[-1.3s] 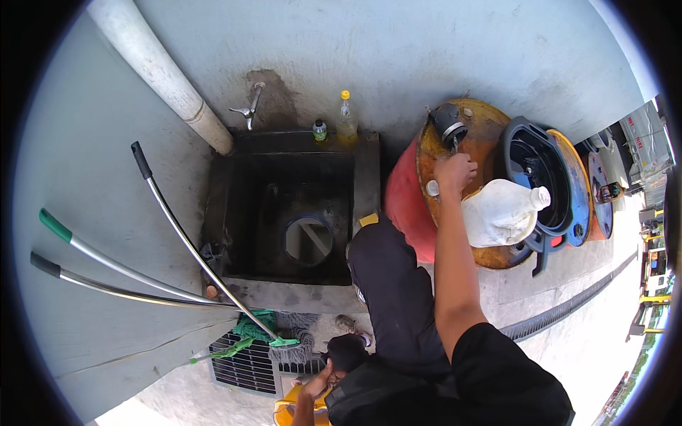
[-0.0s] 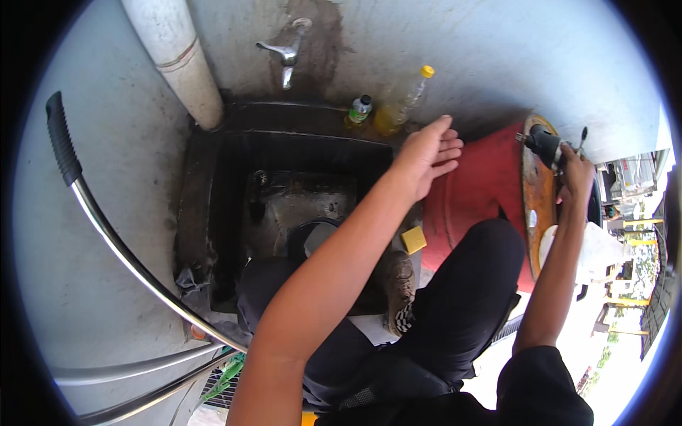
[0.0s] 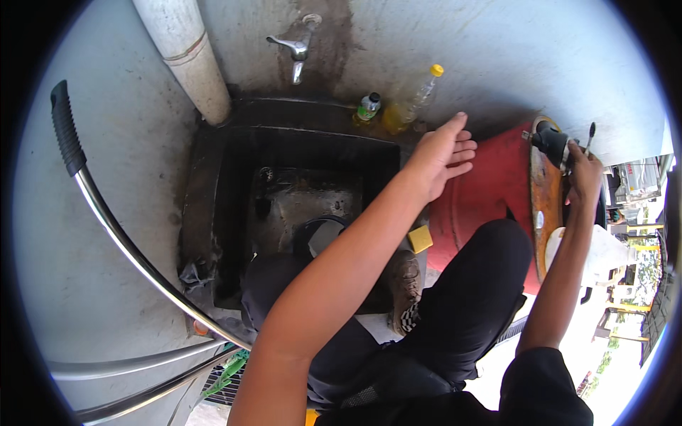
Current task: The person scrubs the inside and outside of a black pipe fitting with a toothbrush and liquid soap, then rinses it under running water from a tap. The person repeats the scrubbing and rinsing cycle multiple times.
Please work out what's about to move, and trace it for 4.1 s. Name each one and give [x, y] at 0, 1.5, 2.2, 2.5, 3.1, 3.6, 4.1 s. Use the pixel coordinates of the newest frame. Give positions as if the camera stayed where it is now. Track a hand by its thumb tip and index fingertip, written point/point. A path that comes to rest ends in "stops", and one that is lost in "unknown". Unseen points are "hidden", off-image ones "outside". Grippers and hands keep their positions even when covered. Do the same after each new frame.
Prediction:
black pipe fitting with metal clamp: [551, 142] [284, 132] [264, 131] [261, 123] [288, 121] [277, 115] [276, 110]
white and pink toothbrush: [588, 146] [380, 83] [367, 93] [373, 93] [349, 101] stops
small soap bottle with green label: [368, 109] [368, 109] [355, 96] [352, 94] [345, 91] [352, 83] [352, 82]
left hand: [464, 114]/[468, 136] [256, 132]/[272, 120] [230, 124]/[258, 106] [223, 121]/[253, 99] [254, 114]/[285, 97] [244, 108]/[276, 91] [248, 103]/[273, 84]
right hand: [571, 138]/[568, 142] [375, 94]/[386, 92] [347, 107]/[359, 90] [352, 115]/[344, 74] [368, 104]/[335, 75] [376, 92]/[341, 71] [366, 97]/[330, 70]

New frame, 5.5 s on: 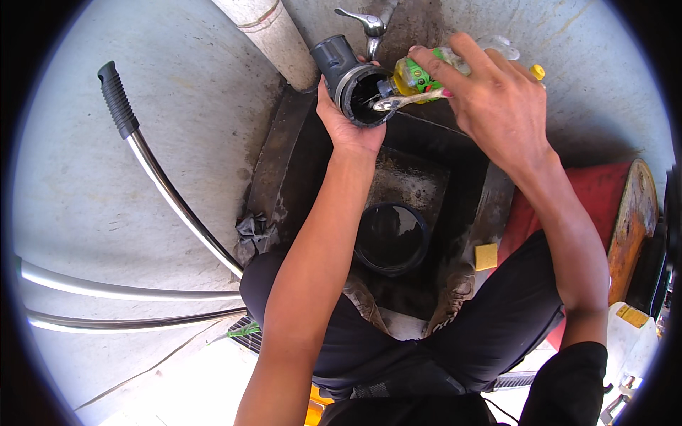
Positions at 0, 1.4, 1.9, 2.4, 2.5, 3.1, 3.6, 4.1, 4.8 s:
black pipe fitting with metal clamp: [354, 84] [314, 91] [309, 82] [303, 73] [304, 76] [299, 79] [298, 79] [305, 78] [303, 76]
white and pink toothbrush: [428, 96] [454, 87] [452, 56] [348, 86] [330, 119] [331, 121] [360, 102] [370, 111] [360, 115]
small soap bottle with green label: [432, 70] [442, 95] [440, 85] stops
left hand: [322, 75]/[350, 58] [261, 79]/[311, 62] [258, 74]/[304, 53] [250, 67]/[298, 49] [251, 69]/[298, 53] [248, 74]/[295, 56] [247, 75]/[288, 57] [254, 75]/[294, 56] [250, 75]/[296, 53]
right hand: [454, 89]/[412, 54] [435, 103]/[453, 89] [461, 76]/[459, 67] [382, 120]/[378, 100] [362, 141]/[353, 113] [354, 145]/[346, 115] [396, 128]/[375, 95] [385, 118]/[388, 109] [368, 116]/[380, 119]

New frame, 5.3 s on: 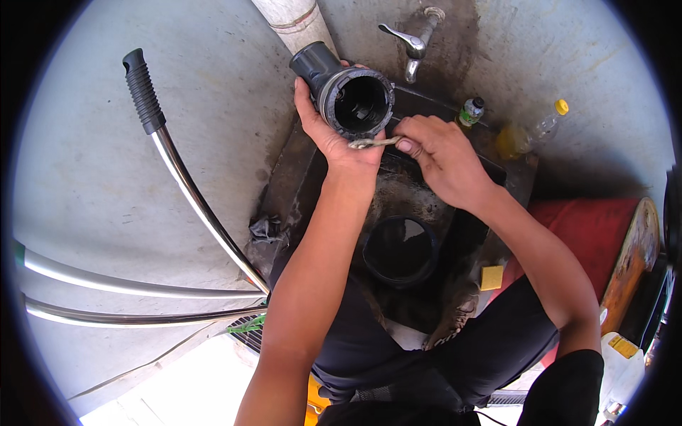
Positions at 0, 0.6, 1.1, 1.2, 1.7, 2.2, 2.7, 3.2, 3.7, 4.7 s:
black pipe fitting with metal clamp: [346, 93] [358, 96] [359, 102] [359, 99] [367, 103] [362, 102] [370, 106] [377, 106] [373, 103] [363, 105]
white and pink toothbrush: [394, 141] [419, 122] [426, 116] [424, 119] [434, 126] [428, 126] [437, 121] [451, 106] [428, 139] [400, 161]
left hand: [293, 80]/[342, 67] [307, 81]/[356, 70] [308, 86]/[357, 78] [309, 83]/[358, 75] [319, 85]/[366, 80] [314, 82]/[364, 76] [327, 81]/[373, 79] [336, 79]/[384, 79] [327, 77]/[377, 77] [313, 85]/[364, 82]
right hand: [402, 144]/[403, 139] [444, 158]/[444, 138] [458, 144]/[449, 121] [454, 148]/[449, 129] [459, 147]/[455, 129] [447, 119]/[440, 111] [456, 113]/[450, 106] [466, 102]/[458, 93] [447, 161]/[453, 152] [417, 178]/[427, 191]

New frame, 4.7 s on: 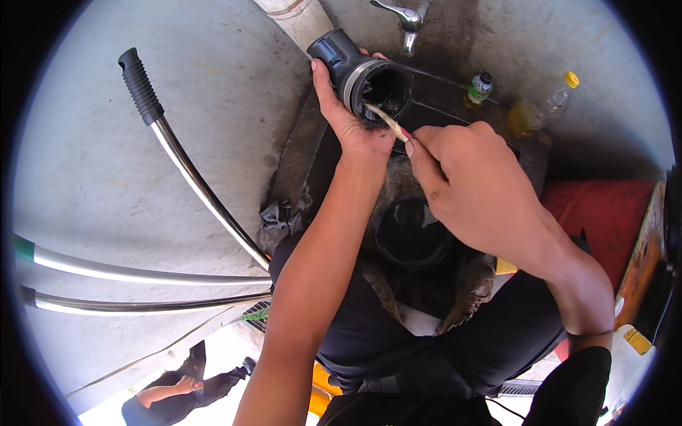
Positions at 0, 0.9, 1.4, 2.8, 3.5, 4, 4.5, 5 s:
white and pink toothbrush: [401, 132] [400, 112] [416, 107] [401, 88] [430, 83] [407, 105] [402, 100] [434, 79]
left hand: [310, 63]/[362, 57] [296, 63]/[348, 53] [305, 61]/[356, 53] [303, 63]/[362, 49] [303, 61]/[350, 52] [316, 61]/[363, 54] stops
right hand: [419, 149]/[432, 164] [419, 108]/[423, 108] [432, 101]/[435, 102] [418, 103]/[423, 95] [458, 96]/[447, 80] [440, 106]/[420, 93] [420, 99]/[415, 89] [445, 82]/[447, 73]

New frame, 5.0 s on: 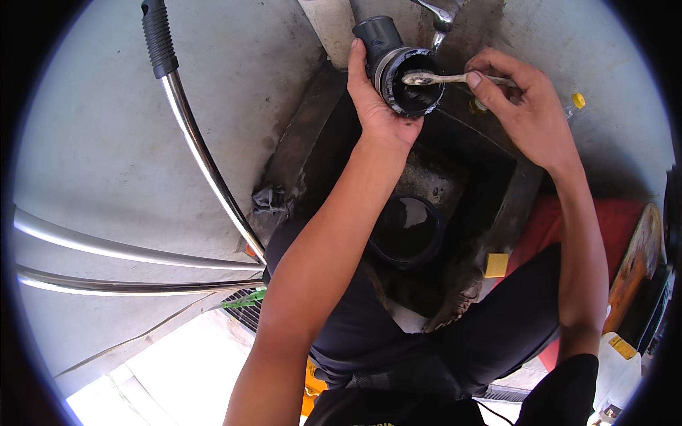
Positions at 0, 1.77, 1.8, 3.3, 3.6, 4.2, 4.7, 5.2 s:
black pipe fitting with metal clamp: [399, 69] [382, 70] [383, 70] [388, 65] [385, 65] [391, 64] [382, 61] [381, 60]
white and pink toothbrush: [460, 79] [420, 109] [430, 103] [445, 72] [420, 100] [406, 84] [439, 79] [448, 76]
left hand: [348, 41]/[393, 45] [332, 41]/[383, 46] [330, 43]/[380, 47] [342, 37]/[390, 40] [339, 40]/[386, 44] [345, 34]/[403, 41] [330, 41]/[378, 35] [329, 37]/[376, 33]
right hand: [472, 82]/[472, 75] [448, 124]/[444, 106] [454, 119]/[449, 101] [463, 104]/[460, 82] [446, 121]/[448, 102] [434, 118]/[430, 98] [467, 107]/[462, 88] [473, 103]/[469, 85]

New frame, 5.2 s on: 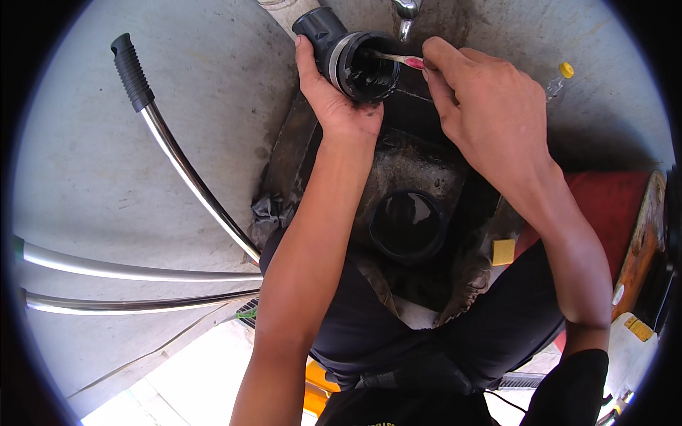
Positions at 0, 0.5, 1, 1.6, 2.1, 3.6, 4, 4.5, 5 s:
white and pink toothbrush: [415, 63] [421, 68] [396, 102] [395, 94] [408, 98] [402, 86] [418, 55] [410, 51] [402, 57]
left hand: [294, 43]/[342, 31] [298, 43]/[344, 32] [300, 42]/[351, 35] [296, 43]/[348, 37] [295, 43]/[342, 33] [299, 49]/[356, 30] [294, 48]/[345, 33] [299, 44]/[348, 33] [306, 39]/[358, 30]
right hand: [445, 86]/[438, 68] [445, 81]/[442, 70] [421, 113]/[420, 106] [427, 117]/[415, 94] [431, 106]/[426, 96] [438, 120]/[432, 106] [447, 75]/[443, 66] [452, 83]/[431, 59] [427, 90]/[422, 72]

